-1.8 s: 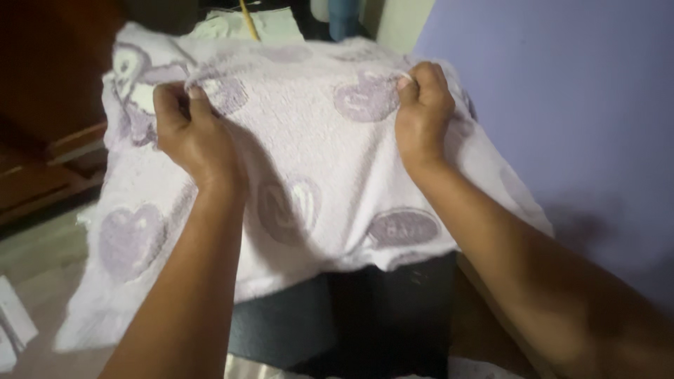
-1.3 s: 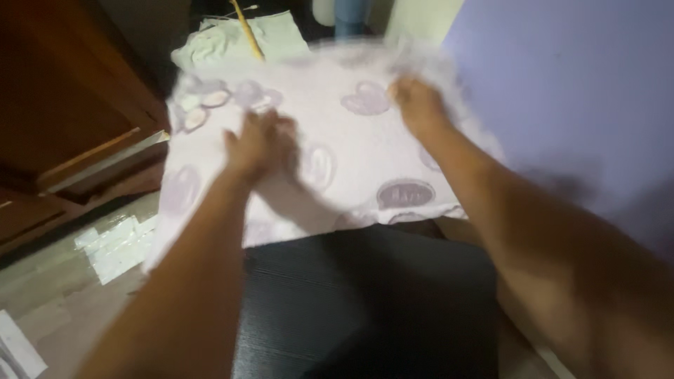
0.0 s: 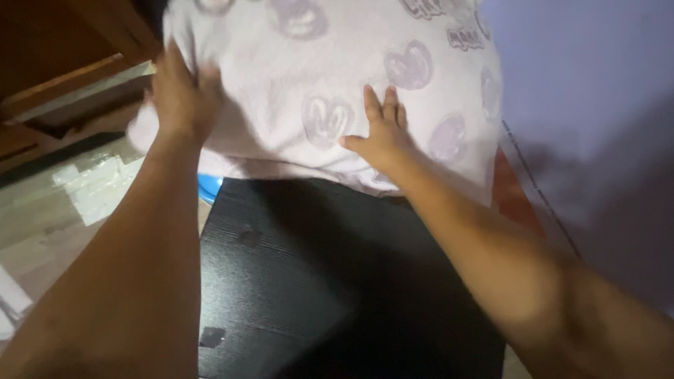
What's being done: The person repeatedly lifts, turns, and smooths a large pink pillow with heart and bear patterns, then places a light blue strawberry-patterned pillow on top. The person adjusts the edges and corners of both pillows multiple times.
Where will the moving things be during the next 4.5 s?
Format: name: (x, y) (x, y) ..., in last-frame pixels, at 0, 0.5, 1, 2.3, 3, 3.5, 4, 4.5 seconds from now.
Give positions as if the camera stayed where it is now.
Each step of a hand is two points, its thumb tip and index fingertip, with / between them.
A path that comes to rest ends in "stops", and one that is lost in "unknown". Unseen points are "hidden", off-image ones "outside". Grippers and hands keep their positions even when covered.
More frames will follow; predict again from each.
left hand: (226, 72)/(181, 34) (256, 147)/(221, 113) (297, 201)/(255, 159) outside outside outside outside outside
right hand: (343, 144)/(371, 87) (343, 135)/(359, 107) (325, 206)/(328, 156) (136, 353)/(137, 287) outside/(130, 317) (158, 313)/(186, 270) (160, 337)/(143, 338) (212, 295)/(193, 283)

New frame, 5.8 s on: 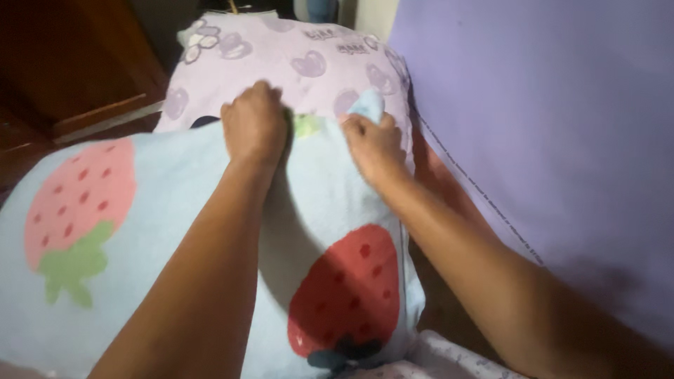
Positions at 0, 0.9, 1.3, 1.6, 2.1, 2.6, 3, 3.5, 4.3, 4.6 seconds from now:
light blue strawberry-patterned pillow: (205, 247) (260, 249) (263, 239) (262, 241) (256, 251) (256, 249) (255, 246) (248, 245) (281, 178) (290, 165)
left hand: (275, 89)/(271, 99) (225, 162)/(191, 143) (153, 170)/(120, 164) (141, 180)/(113, 177) (113, 236)/(80, 241) (119, 259)/(78, 289) (78, 285)/(57, 324) (62, 260)/(27, 282) (174, 187)/(117, 180) (229, 150)/(191, 126)
right hand: (345, 123)/(348, 122) (264, 187)/(279, 147) (283, 161)/(285, 155) (272, 152)/(277, 147) (279, 152)/(286, 149) (282, 147)/(287, 143) (290, 145)/(295, 144) (286, 123)/(294, 122) (311, 137)/(320, 114) (281, 143)/(286, 107)

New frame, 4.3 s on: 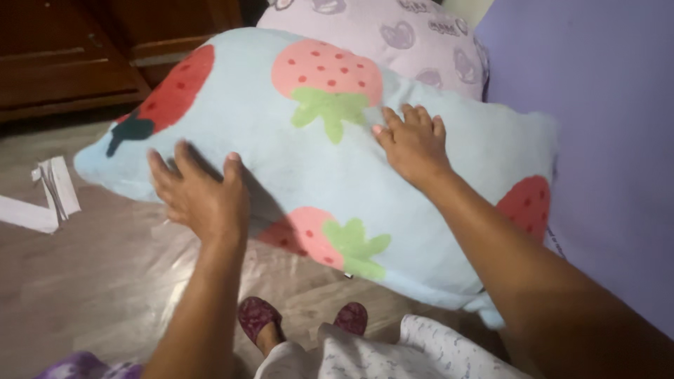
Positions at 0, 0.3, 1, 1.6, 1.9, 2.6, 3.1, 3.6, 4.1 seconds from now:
light blue strawberry-patterned pillow: (342, 168) (353, 156) (385, 170) (382, 178) (377, 167) (378, 174) (341, 194) (304, 196) (348, 189)
left hand: (235, 160)/(178, 144) (296, 130)/(260, 99) (197, 125)/(190, 140) (210, 99)/(206, 104) (207, 102)/(218, 113) (176, 141)/(186, 163) (135, 180)/(175, 195) (138, 183)/(175, 197) (180, 200)/(187, 220)
right hand: (377, 130)/(387, 108) (347, 132)/(357, 95) (295, 94)/(300, 65) (281, 128)/(291, 93) (316, 132)/(322, 97) (269, 125)/(273, 90) (194, 140)/(195, 119) (147, 172)/(148, 150) (189, 151)/(177, 149)

